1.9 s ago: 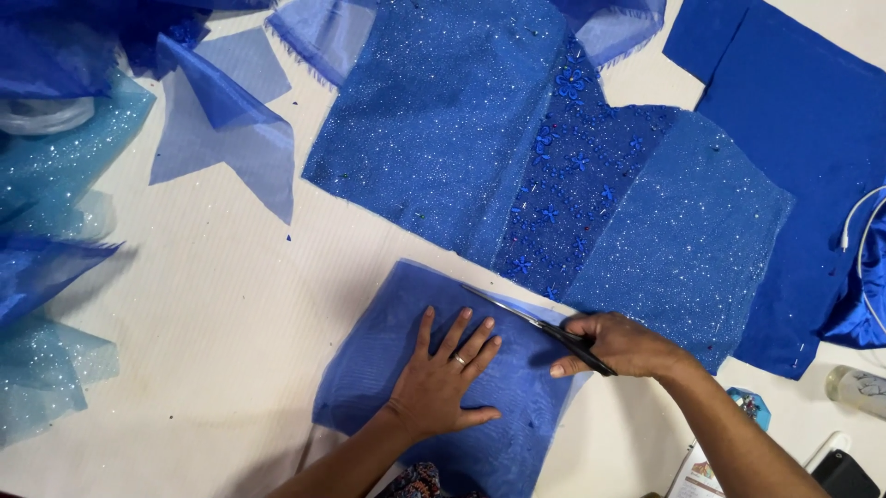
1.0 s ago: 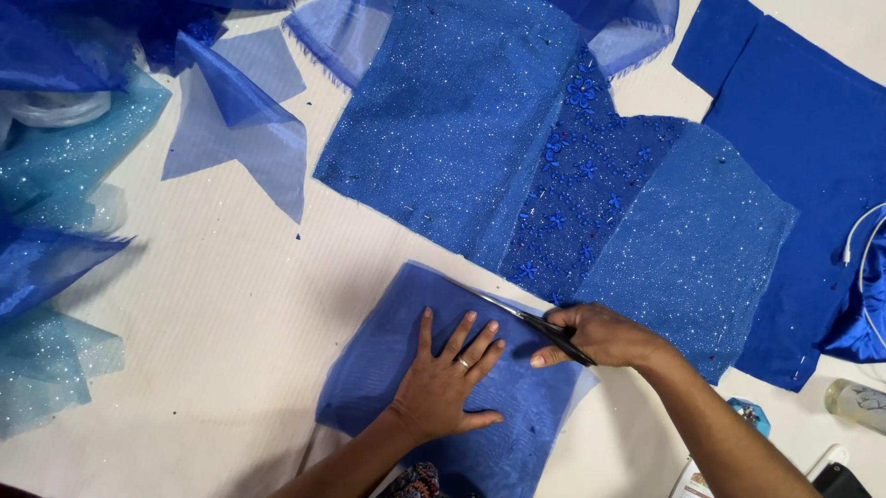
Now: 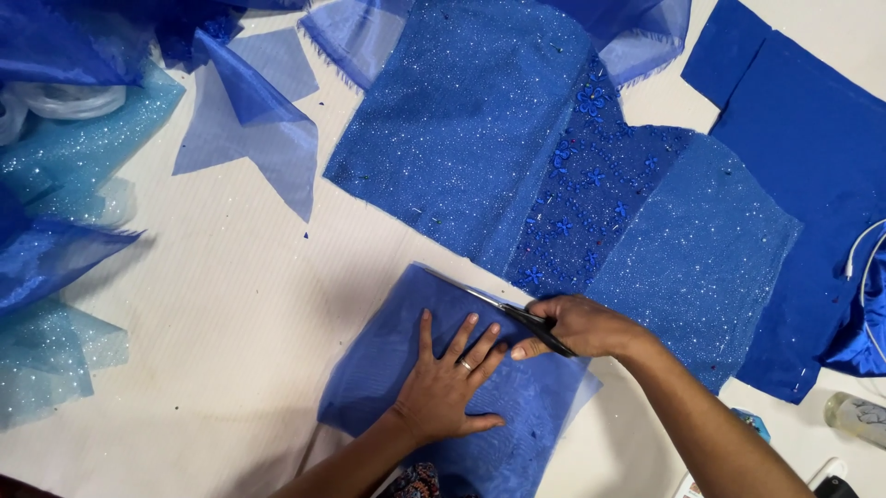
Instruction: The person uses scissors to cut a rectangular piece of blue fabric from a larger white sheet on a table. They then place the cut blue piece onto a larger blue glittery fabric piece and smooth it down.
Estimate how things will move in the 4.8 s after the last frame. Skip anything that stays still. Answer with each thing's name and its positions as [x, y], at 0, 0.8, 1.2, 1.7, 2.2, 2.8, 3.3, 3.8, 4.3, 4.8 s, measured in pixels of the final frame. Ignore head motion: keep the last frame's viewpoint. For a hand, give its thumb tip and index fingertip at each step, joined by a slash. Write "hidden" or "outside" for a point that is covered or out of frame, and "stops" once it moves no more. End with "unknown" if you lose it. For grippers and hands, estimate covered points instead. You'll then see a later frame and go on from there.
black-handled scissors: [515, 314] [505, 308] [484, 296] [664, 372] [633, 438] stops
sheer blue fabric rectangle: [454, 383] [454, 383] [453, 380] [453, 388] [456, 394] [455, 395] [458, 390] [465, 388] [462, 391] [471, 395]
thin sheer blue fabric strip: hidden [514, 308] [514, 308] [514, 308] [514, 308] [524, 301] outside hidden hidden hidden
right hand: [513, 357]/[537, 344] [498, 347]/[524, 336] [486, 335]/[506, 329] [624, 405]/[638, 407] [610, 436]/[615, 425] [515, 310]/[516, 298] outside unknown

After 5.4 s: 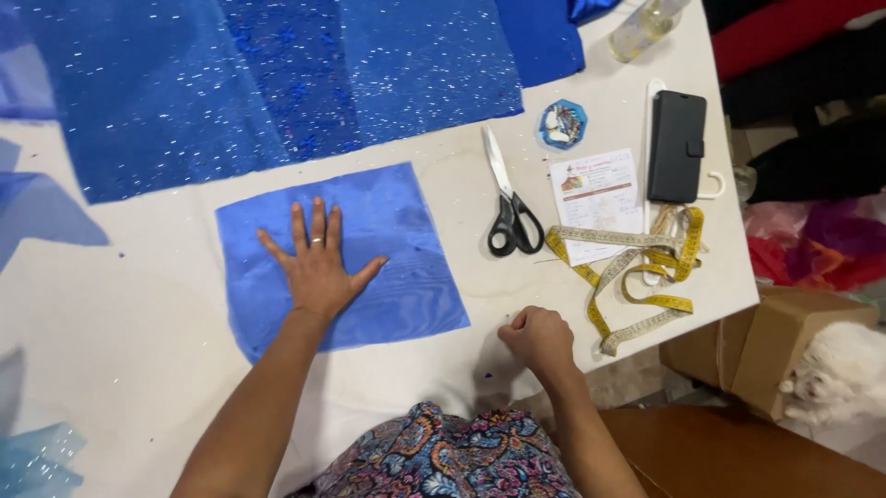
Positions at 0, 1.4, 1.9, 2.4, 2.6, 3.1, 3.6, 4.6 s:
sheer blue fabric rectangle: [339, 260] [340, 277] [339, 276] [343, 276] [342, 277] [434, 274] [593, 235] [592, 227]
left hand: [383, 259]/[336, 208] [231, 458]/[221, 461] [240, 315]/[229, 320] [256, 314]/[240, 329] [248, 300]/[240, 312] [122, 197]/[124, 198] [99, 171]/[82, 181] outside
right hand: [509, 332]/[516, 336] [538, 317]/[537, 320] [536, 306]/[535, 299] [459, 278]/[468, 266] [414, 256]/[438, 246] [509, 276]/[509, 264] [650, 175]/[689, 145] [511, 25]/[528, 30]

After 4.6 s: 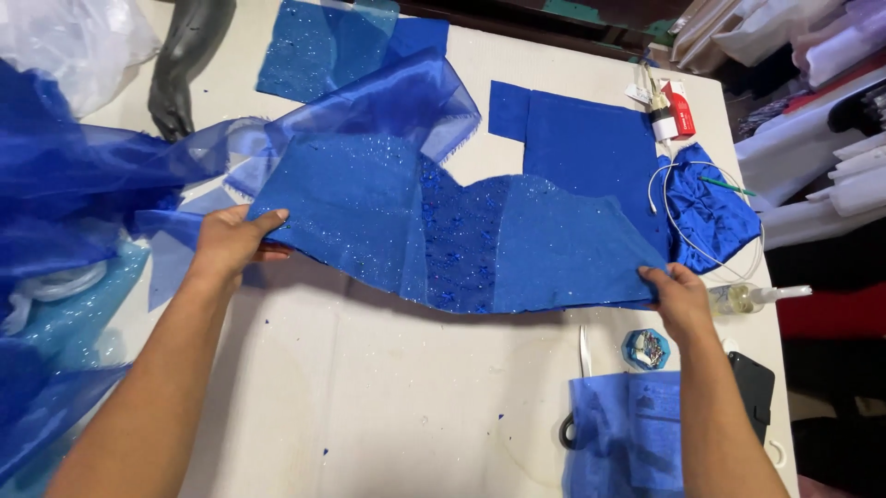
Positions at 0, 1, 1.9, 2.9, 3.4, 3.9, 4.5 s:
sheer blue fabric rectangle: [634, 436] [634, 436] [634, 436] [641, 422] [671, 410] [596, 402] [432, 383]
glittery blue bodice panel: [460, 246] [419, 403] [399, 396] [409, 396] stops
left hand: [282, 214]/[275, 216] [216, 476]/[183, 470] [211, 493]/[149, 476] outside outside outside outside
right hand: [639, 269]/[650, 276] [592, 469]/[605, 484] outside [705, 453]/[714, 459] [746, 441]/[751, 435] unknown

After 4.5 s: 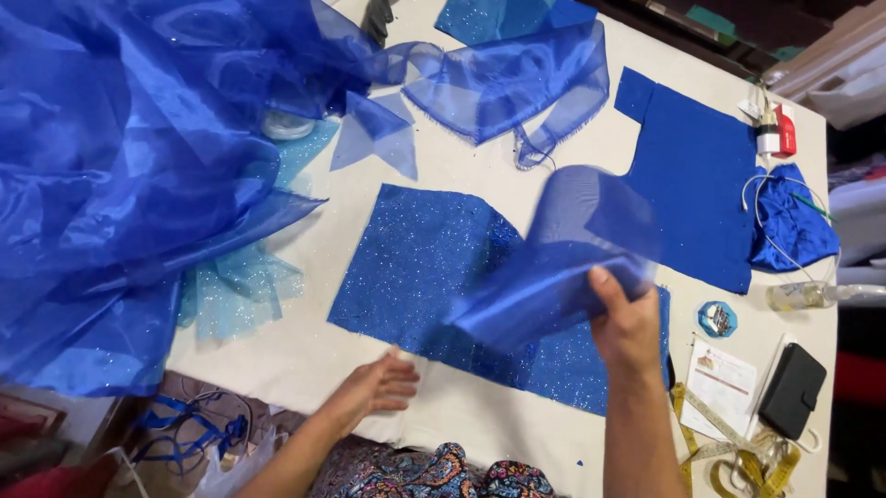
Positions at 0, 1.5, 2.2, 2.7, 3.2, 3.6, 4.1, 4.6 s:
sheer blue fabric rectangle: [568, 263] [476, 300] [514, 292] [467, 288] [484, 292] [478, 295] stops
sheer blue fabric rectangle: hidden hidden hidden [592, 255] [675, 294] [672, 288] [711, 277] [656, 320]
left hand: [397, 358]/[416, 373] [395, 301]/[381, 281] [443, 305]/[457, 301] [397, 319]/[417, 273] [387, 294]/[422, 259] [421, 257]/[420, 251] [414, 242]/[393, 225] [416, 249]/[411, 247]
right hand: [597, 273]/[598, 271] [555, 328]/[549, 333] [481, 298]/[472, 281] [600, 298]/[596, 288] [750, 328]/[758, 320] [740, 262]/[741, 259] [743, 389]/[743, 382] [665, 389]/[675, 386]

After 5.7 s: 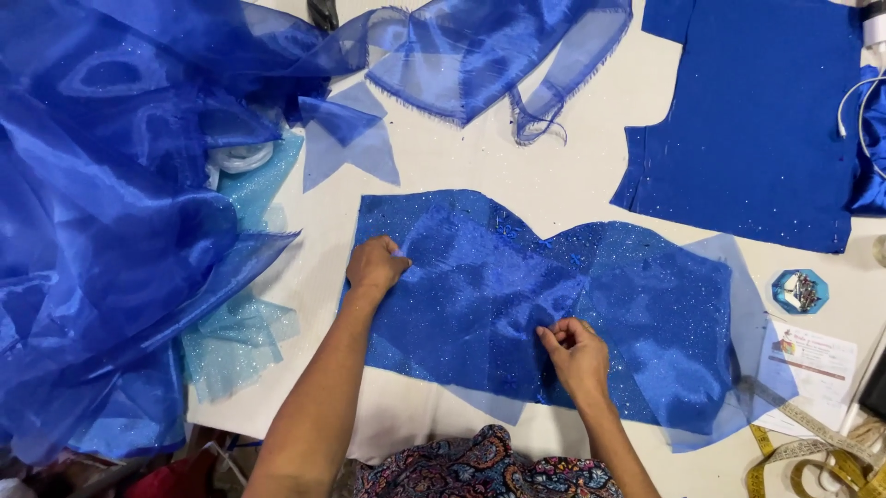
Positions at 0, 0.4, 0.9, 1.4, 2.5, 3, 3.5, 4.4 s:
sheer blue fabric rectangle: [473, 311] [460, 303] [423, 284] [423, 288] [421, 364] [418, 289] [421, 284] [424, 292]
left hand: [408, 266]/[397, 259] [395, 266]/[388, 262] [343, 282]/[337, 280] [341, 324]/[331, 306] [292, 362]/[287, 354] [346, 244]/[343, 239] [344, 272]/[339, 267] [336, 303]/[330, 289]
right hand: [540, 334]/[550, 336] [538, 314]/[543, 307] [500, 265]/[506, 253] [513, 314]/[521, 306] [574, 382]/[576, 371] [503, 233]/[507, 230] [498, 262]/[507, 249] [509, 284]/[514, 269]

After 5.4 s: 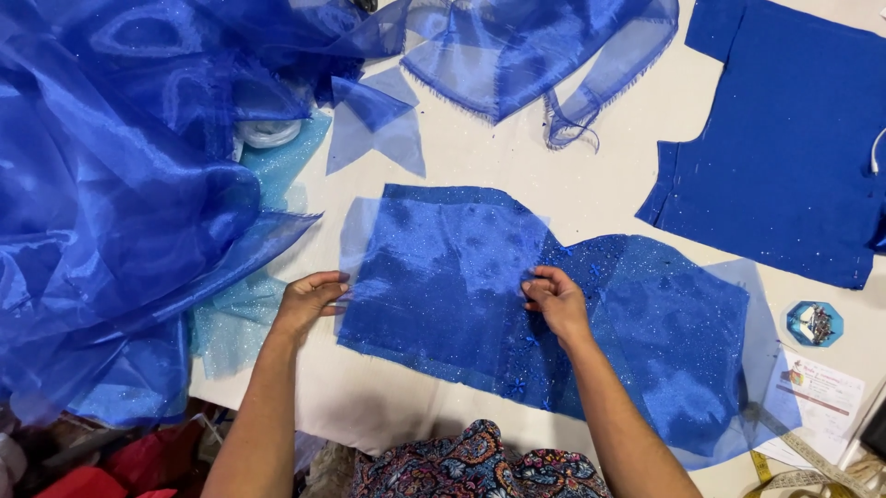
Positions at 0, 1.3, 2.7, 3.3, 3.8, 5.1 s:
sheer blue fabric rectangle: [440, 290] [438, 291] [480, 296] stops
left hand: [350, 289]/[346, 275] [350, 289]/[346, 274] [348, 287]/[346, 274] [348, 287]/[346, 274] [348, 288]/[346, 274] [404, 280]/[397, 270]
right hand: [525, 287]/[531, 271] [524, 286]/[533, 271] [576, 306]/[588, 289] [572, 311]/[584, 292] [578, 308]/[588, 289] [565, 317]/[574, 304]

